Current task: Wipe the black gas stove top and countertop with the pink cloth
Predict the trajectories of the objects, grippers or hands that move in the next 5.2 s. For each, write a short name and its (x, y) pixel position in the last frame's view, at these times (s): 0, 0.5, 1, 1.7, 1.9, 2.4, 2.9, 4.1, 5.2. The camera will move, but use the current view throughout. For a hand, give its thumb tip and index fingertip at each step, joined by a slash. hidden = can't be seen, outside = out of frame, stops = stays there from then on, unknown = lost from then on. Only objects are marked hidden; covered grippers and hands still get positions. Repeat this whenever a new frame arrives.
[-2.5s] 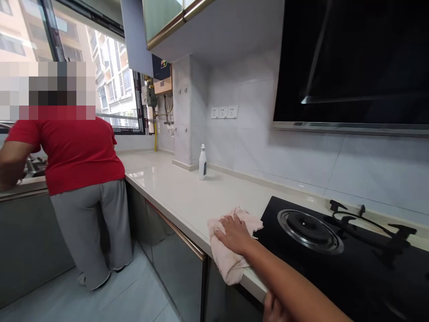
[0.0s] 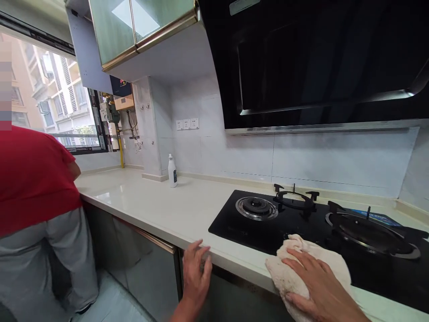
pink cloth: (307, 276) (246, 259) (227, 250) (221, 244) (220, 239) (231, 211) (226, 207) (255, 259) (267, 242)
left hand: (207, 259)/(210, 252) (204, 244)/(210, 239) (203, 246)/(205, 237) (200, 245)/(201, 233) (197, 246)/(202, 236) (198, 252)/(204, 244) (202, 254)/(206, 247) (197, 245)/(203, 240) (196, 244)/(202, 239)
right hand: (291, 295)/(281, 264) (229, 263)/(228, 247) (211, 239)/(213, 236) (205, 231)/(206, 231) (207, 222)/(210, 224) (220, 202)/(224, 203) (212, 202)/(217, 200) (245, 241)/(245, 232) (256, 228)/(258, 223)

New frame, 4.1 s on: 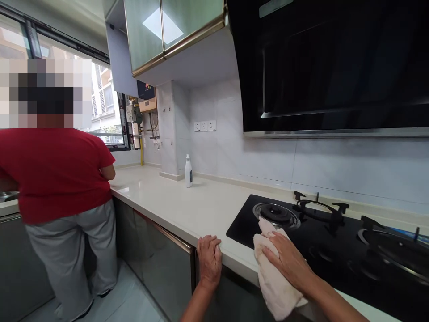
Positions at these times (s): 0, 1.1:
pink cloth: (277, 269) (289, 252)
right hand: (265, 248)/(264, 239) (276, 236)/(278, 230)

